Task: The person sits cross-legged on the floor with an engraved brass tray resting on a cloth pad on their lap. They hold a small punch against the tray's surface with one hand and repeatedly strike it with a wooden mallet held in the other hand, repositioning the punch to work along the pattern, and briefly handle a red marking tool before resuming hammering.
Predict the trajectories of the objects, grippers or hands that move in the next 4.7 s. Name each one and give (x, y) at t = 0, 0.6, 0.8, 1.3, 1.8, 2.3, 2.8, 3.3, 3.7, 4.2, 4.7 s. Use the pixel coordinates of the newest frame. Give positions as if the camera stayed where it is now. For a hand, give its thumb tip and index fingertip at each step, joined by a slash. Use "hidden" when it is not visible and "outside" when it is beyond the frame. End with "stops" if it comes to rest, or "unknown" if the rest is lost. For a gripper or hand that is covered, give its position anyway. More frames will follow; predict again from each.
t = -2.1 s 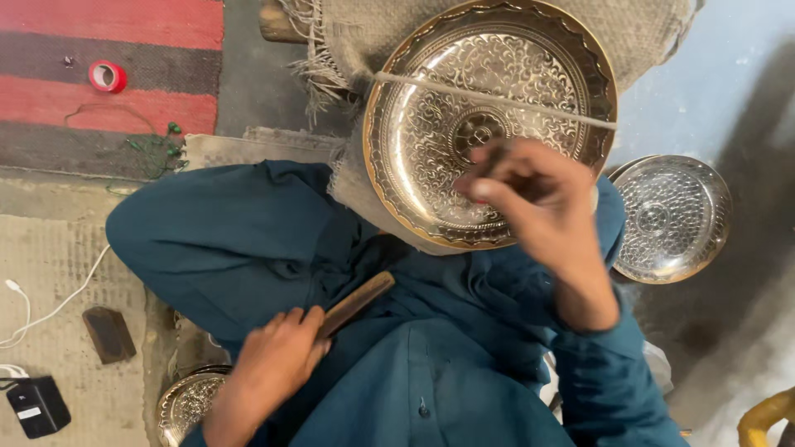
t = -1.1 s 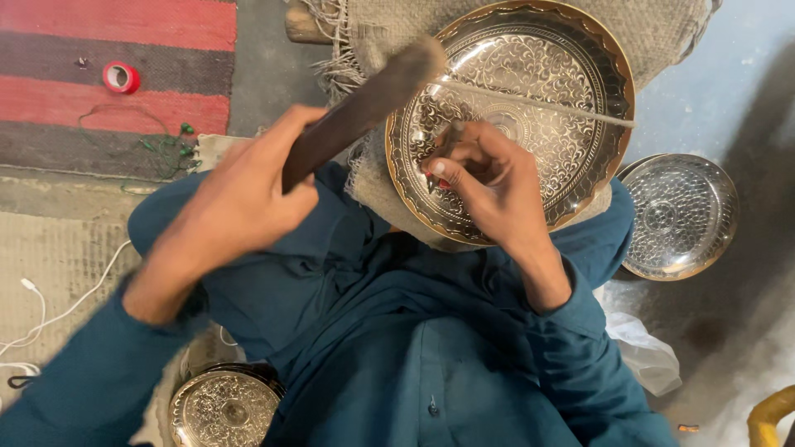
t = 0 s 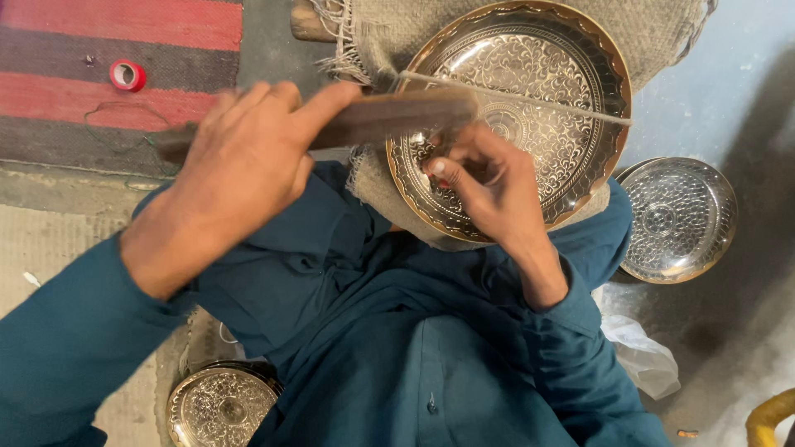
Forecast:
wooden mallet stick: (323, 124) (320, 99) (337, 109) (382, 112) (379, 103) (426, 67) (389, 130) (383, 160) (409, 144) (410, 209) (420, 215)
small metal punch: (440, 155) (450, 141) (456, 140) (479, 144) (484, 147) (493, 152) (502, 162) (501, 186) (500, 204) (502, 227) (532, 243)
left hand: (314, 149)/(350, 68) (314, 116)/(354, 38) (320, 120)/(351, 31) (350, 168)/(357, 111) (355, 140)/(398, 57) (372, 139)/(421, 51) (377, 155)/(416, 71) (364, 182)/(408, 116) (384, 205)/(401, 133) (376, 224)/(404, 160) (405, 279)/(400, 218)
right hand: (435, 165)/(438, 147) (445, 155)/(444, 131) (446, 154)/(447, 137) (471, 153)/(476, 126) (474, 161)/(483, 145) (485, 166)/(494, 146) (493, 174)/(499, 149) (493, 199)/(498, 182) (493, 221)/(498, 203) (496, 243)/(497, 218) (531, 258)/(527, 231)

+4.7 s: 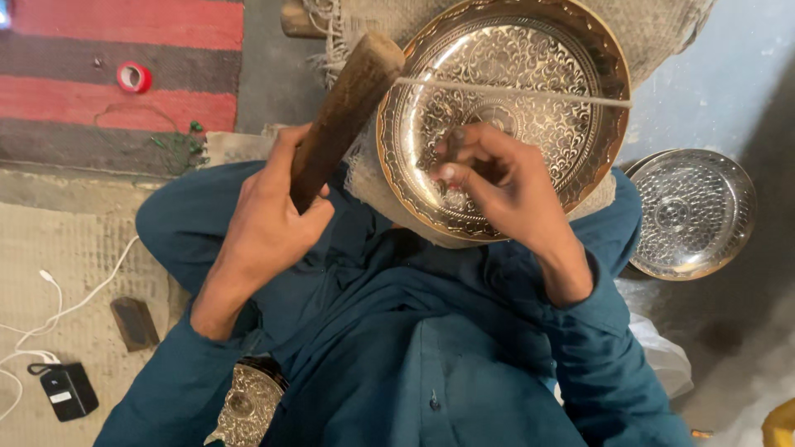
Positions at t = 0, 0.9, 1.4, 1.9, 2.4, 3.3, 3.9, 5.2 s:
wooden mallet stick: (335, 128) (359, 145) (367, 133) (351, 164) (368, 150) (378, 156) (393, 187) (411, 224)
small metal punch: (451, 156) (456, 171) (462, 174) (470, 179) (473, 179) (491, 200) (498, 214) (504, 221)
left hand: (326, 196)/(314, 129) (317, 185)/(349, 109) (330, 184)/(349, 101) (334, 190)/(363, 116) (341, 184)/(366, 110) (350, 211)/(349, 137) (353, 233)/(377, 161) (380, 274)/(386, 213)
right hand: (451, 172)/(446, 144) (446, 186)/(453, 168) (455, 190)/(461, 170) (460, 191)/(467, 169) (467, 193)/(475, 181) (484, 215)/(480, 188) (494, 227)/(491, 200) (497, 236)/(503, 222)

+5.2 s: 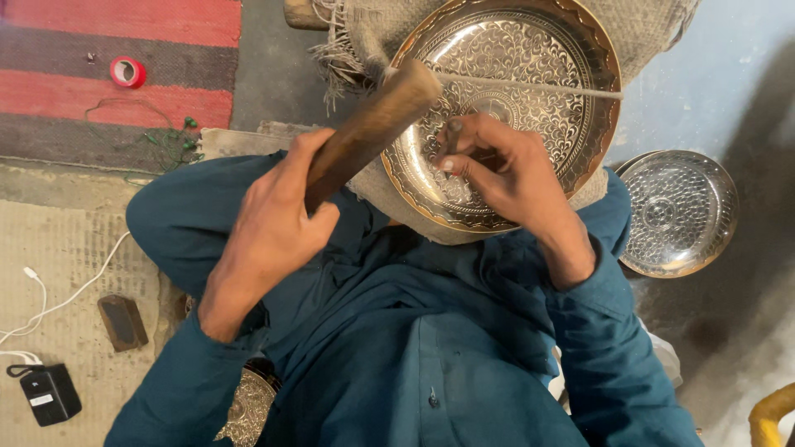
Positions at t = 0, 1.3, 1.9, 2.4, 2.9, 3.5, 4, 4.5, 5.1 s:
wooden mallet stick: (354, 143) (342, 78) (328, 77) (334, 31) (332, 79) (280, 76) (287, 77) (236, 20) outside
small metal punch: (451, 145) (437, 111) (434, 105) (432, 103) (436, 105) (477, 84) outside outside outside
left hand: (325, 198)/(326, 126) (303, 117)/(337, 37) (306, 105)/(330, 19) (312, 106)/(324, 13) (313, 109)/(311, 19) (308, 153)/(285, 107) (300, 151)/(270, 95) (264, 101)/(219, 29) outside
right hand: (445, 161)/(450, 147) (433, 132)/(439, 113) (429, 122)/(436, 106) (429, 122)/(426, 97) (430, 125)/(430, 99) (463, 104)/(464, 88) outside outside outside

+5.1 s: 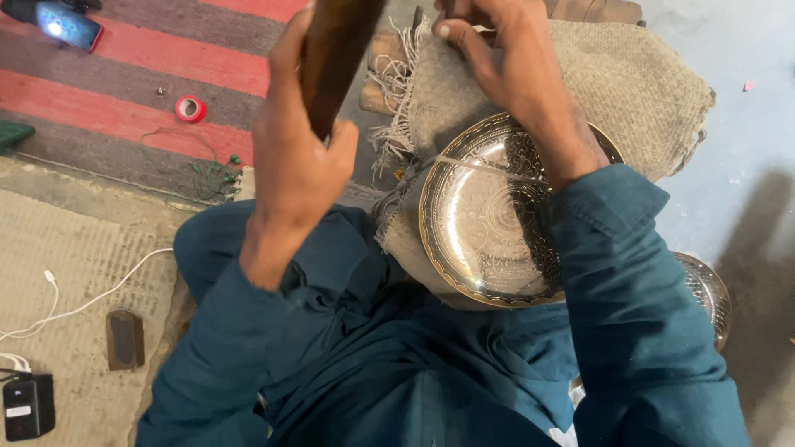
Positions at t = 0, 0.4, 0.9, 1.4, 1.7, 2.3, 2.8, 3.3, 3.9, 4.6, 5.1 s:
wooden mallet stick: (333, 56) (332, 28) (332, 4) (333, 23) (309, 55) (332, 273) (363, 260) (377, 243) (409, 209) (420, 192) (386, 205)
small metal punch: (448, 10) (450, 0) (430, 12) (431, 15) outside (523, 232) (505, 228) (493, 229) (489, 228) stops
left hand: (338, 115)/(308, 28) (333, 82)/outside (309, 64)/outside (311, 79)/(291, 3) (308, 121)/(278, 51) (353, 298)/(345, 271) (369, 304)/(361, 256) (374, 289)/(367, 243) (364, 249)/(390, 185) (381, 238)/(406, 170) (360, 217)/(400, 171)
right hand: (442, 26)/(457, 25) (443, 13)/(457, 12) (434, 33)/(434, 11) (437, 36)/(431, 14) (456, 2)/(463, 4) (518, 248)/(522, 241) (500, 246)/(504, 235) (486, 241)/(490, 225) (483, 241)/(485, 219) (480, 240)/(482, 222) (478, 243)/(479, 223)

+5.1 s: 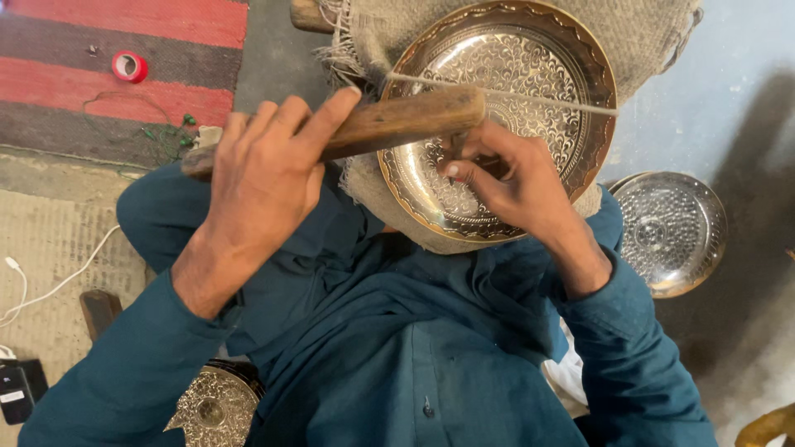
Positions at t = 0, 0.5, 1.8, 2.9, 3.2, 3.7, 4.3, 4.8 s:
wooden mallet stick: (338, 134) (348, 125) (325, 214) (293, 238) (311, 206) (338, 180) (339, 132) (362, 97)
small metal punch: (455, 153) (456, 152) (494, 161) (487, 221) (457, 170) stops
left hand: (311, 152)/(347, 88) (329, 163)/(348, 76) (327, 258)/(316, 219) (291, 284)/(286, 253) (307, 260)/(305, 211) (310, 226)/(317, 171) (309, 165)/(350, 99) (323, 123)/(394, 49)
right hand: (449, 170)/(448, 146) (452, 171)/(456, 155) (482, 179)/(486, 165) (478, 230)/(490, 205) (449, 183)/(455, 160) (456, 177)/(460, 148) (454, 184)/(463, 161) (454, 183)/(465, 167)

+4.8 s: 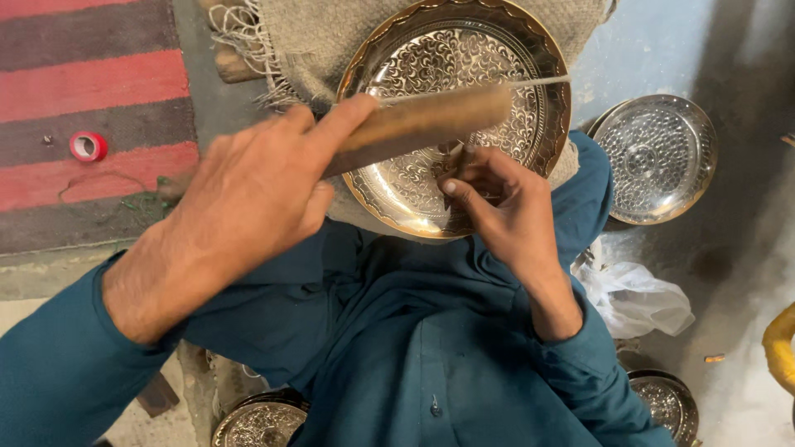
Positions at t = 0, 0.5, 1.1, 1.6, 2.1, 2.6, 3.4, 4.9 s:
wooden mallet stick: (345, 144) (356, 132) (363, 138) (345, 142) (322, 156) (364, 144) (336, 193) (332, 183)
small metal punch: (455, 171) (458, 174) (459, 178) (457, 183) (453, 188) (466, 179) (440, 183) (442, 180)
left hand: (316, 178)/(362, 93) (327, 174)/(362, 88) (330, 169)/(384, 84) (316, 174)/(370, 92) (320, 158)/(385, 106) (309, 195)/(348, 106) (309, 244)/(317, 165) (308, 226)/(320, 160)
right hand: (450, 186)/(456, 167) (449, 185)/(459, 163) (449, 189)/(459, 169) (448, 193)/(455, 169) (446, 197)/(454, 178) (454, 196)/(459, 176) (436, 200)/(437, 176) (438, 199)/(434, 169)

